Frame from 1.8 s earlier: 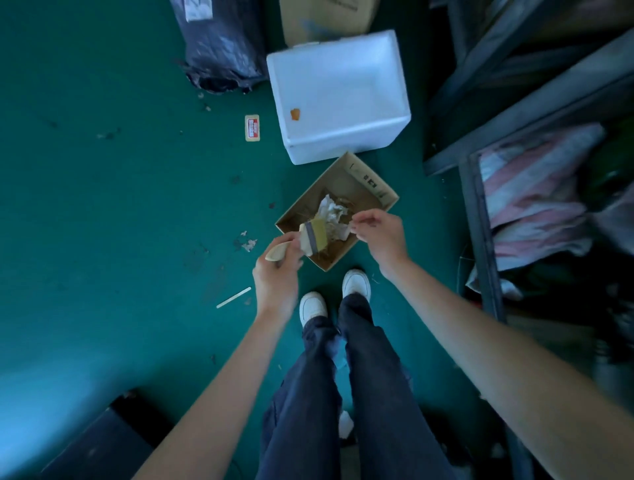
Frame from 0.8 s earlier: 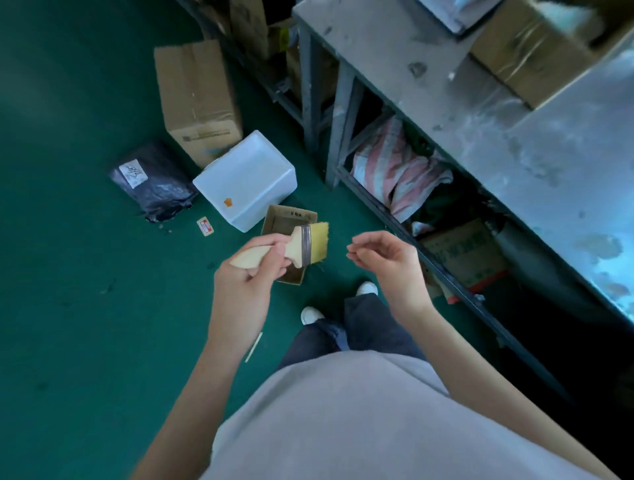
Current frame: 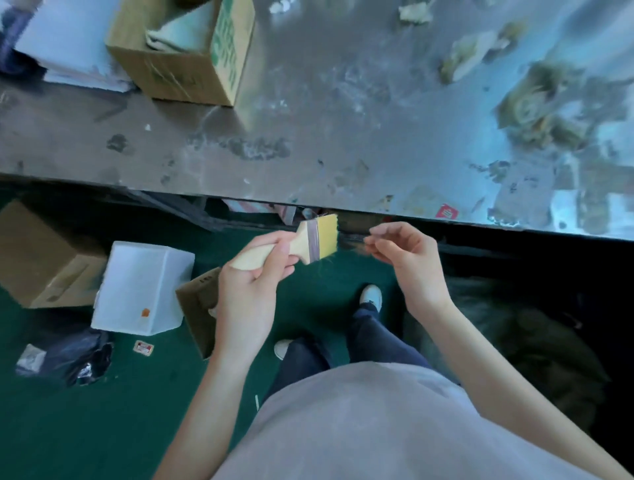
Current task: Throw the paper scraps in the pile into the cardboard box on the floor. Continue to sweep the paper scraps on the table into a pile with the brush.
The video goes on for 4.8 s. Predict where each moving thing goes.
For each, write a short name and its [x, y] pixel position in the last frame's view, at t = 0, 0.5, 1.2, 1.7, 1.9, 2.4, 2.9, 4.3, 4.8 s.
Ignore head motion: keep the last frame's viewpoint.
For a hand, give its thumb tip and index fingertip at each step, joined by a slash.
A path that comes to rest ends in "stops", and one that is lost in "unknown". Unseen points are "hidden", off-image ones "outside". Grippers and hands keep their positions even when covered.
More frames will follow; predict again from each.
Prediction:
paintbrush with wooden handle and yellow bristles: [294, 245] [430, 169] [497, 53] [528, 67] [528, 72] [519, 96] [597, 72] [582, 104] [523, 121]
large crumpled yellowish paper wad: [525, 109] [525, 109] [525, 109] [525, 109] [526, 114] [532, 125] [592, 107] [588, 123] [528, 119]
left hand: [282, 244]/[295, 237] [412, 166]/[433, 161] [487, 55]/[511, 44] [525, 74]/[538, 67] [522, 77]/[541, 67] [509, 101]/[522, 95] [592, 81]/[607, 78] [576, 112]/[591, 102] [515, 130]/[527, 114]
right hand: [377, 243]/[371, 235] [512, 187]/[511, 174] [565, 150]/[567, 133] [557, 124]/[549, 114] [554, 124]/[539, 117] [547, 134]/[537, 117] [623, 94]/[601, 96] [616, 115]/[603, 112] [560, 110]/[541, 114]

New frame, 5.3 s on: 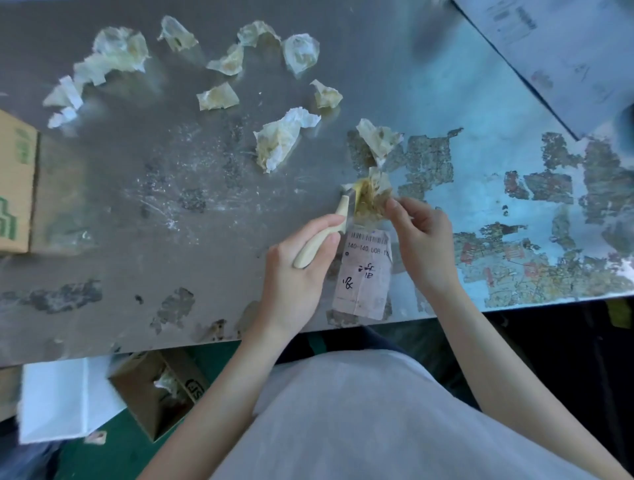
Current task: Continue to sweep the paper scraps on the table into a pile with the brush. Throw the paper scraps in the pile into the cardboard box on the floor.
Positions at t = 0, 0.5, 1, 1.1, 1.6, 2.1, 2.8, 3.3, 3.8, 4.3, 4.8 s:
paintbrush with wooden handle and yellow bristles: [335, 223] [336, 190] [348, 178] [346, 182] [319, 218] [234, 318] outside outside [121, 441] [141, 401] [125, 426]
large crumpled yellowish paper wad: [372, 196] [372, 190] [371, 191] [371, 190] [359, 200] [280, 260] [118, 477] outside [137, 403] [146, 371] [147, 372]
left hand: [335, 236]/[345, 224] [332, 207]/[342, 190] [340, 195]/[350, 182] [341, 195]/[352, 185] [313, 227]/[326, 212] [235, 323]/[238, 301] outside outside [123, 441]/[120, 437] [140, 402]/[139, 397] [124, 428]/[126, 422]
right hand: [391, 199]/[377, 212] [399, 201]/[397, 228] [394, 199]/[382, 215] [391, 202]/[380, 216] [370, 210]/[362, 223] [288, 273]/[281, 287] outside outside [131, 414]/[126, 417] [146, 376]/[142, 379] [138, 381]/[136, 380]

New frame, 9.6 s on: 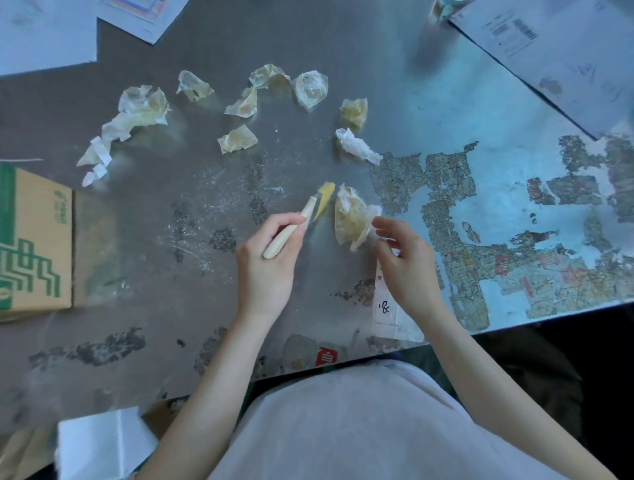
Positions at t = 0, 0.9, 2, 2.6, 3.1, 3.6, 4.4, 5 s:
paintbrush with wooden handle and yellow bristles: [303, 218] [326, 217] [314, 156] [297, 196] [217, 327] outside outside [151, 453]
long crumpled yellow-white paper scrap: [352, 217] [374, 188] [350, 145] [334, 177] [253, 281] [143, 446] outside [159, 428]
left hand: [302, 229]/[306, 222] [315, 228]/[320, 224] [310, 166]/[313, 158] [288, 208]/[292, 200] [211, 337]/[208, 334] outside outside [152, 455]/[149, 454]
right hand: [379, 236]/[371, 219] [380, 204]/[361, 187] [363, 146]/[359, 157] [345, 186]/[329, 169] [269, 296]/[249, 269] [157, 452]/[136, 426] outside [149, 419]/[152, 428]

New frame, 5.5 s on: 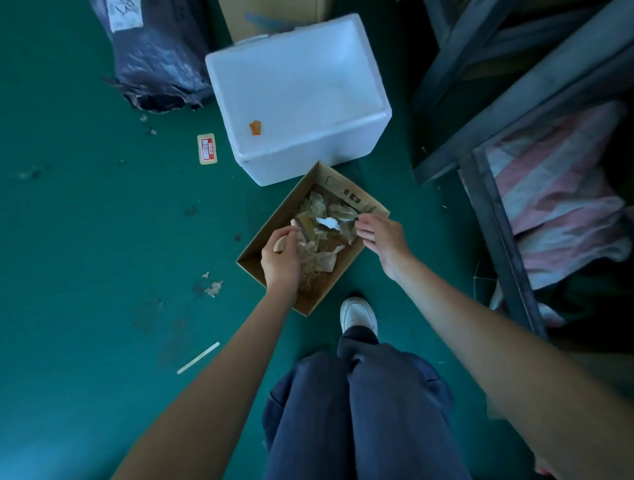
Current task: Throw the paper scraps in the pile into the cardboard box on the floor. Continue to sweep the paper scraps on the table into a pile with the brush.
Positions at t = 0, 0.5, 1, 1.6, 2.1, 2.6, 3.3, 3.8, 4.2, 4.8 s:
paintbrush with wooden handle and yellow bristles: [295, 233] [275, 461] hidden hidden hidden hidden hidden hidden hidden hidden
left hand: [292, 233]/[302, 230] [237, 467]/outside unknown
right hand: [365, 219]/[357, 219] [537, 379]/[507, 387] unknown

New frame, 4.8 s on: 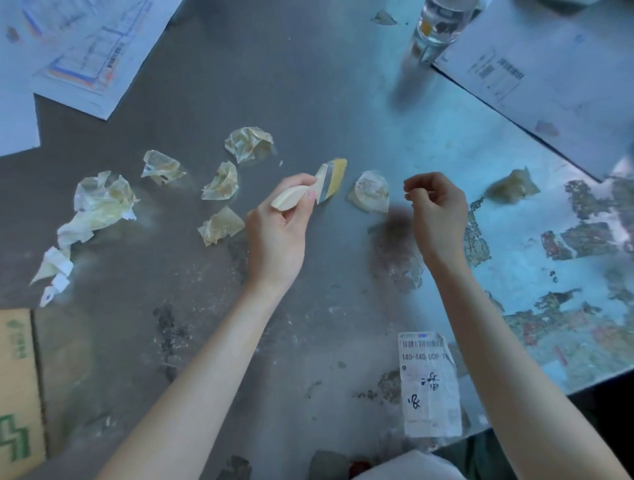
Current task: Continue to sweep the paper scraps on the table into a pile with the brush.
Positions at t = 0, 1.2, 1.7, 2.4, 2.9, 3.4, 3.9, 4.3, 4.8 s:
paintbrush with wooden handle and yellow bristles: [313, 187] [453, 186] [455, 194] [352, 238] [184, 283] [146, 270] [153, 262] [167, 262] [150, 363]
round crumpled white paper scrap: [369, 192] [480, 185] [477, 186] [390, 216] [239, 232] [232, 219] [226, 224] [229, 234] [224, 302]
small crumpled yellow paper scrap: [513, 186] [535, 180] hidden hidden hidden hidden hidden hidden hidden
flat folded yellowish paper scrap: [221, 226] [221, 226] [221, 226] [221, 226] [221, 226] [217, 224] [223, 227] [228, 238] [222, 307]
left hand: [307, 193]/[315, 189] [447, 192]/[454, 186] [444, 201]/[457, 193] [337, 249]/[345, 238] [180, 296]/[180, 287] [144, 284]/[142, 271] [152, 274]/[154, 262] [159, 272]/[160, 262] [138, 384]/[140, 368]
right hand: [418, 196]/[403, 185] [542, 185]/[549, 170] [503, 205]/[498, 175] [410, 232]/[388, 212] [255, 255]/[238, 247] [232, 224]/[222, 211] [227, 230]/[225, 224] [233, 241]/[223, 227] [230, 319]/[214, 303]

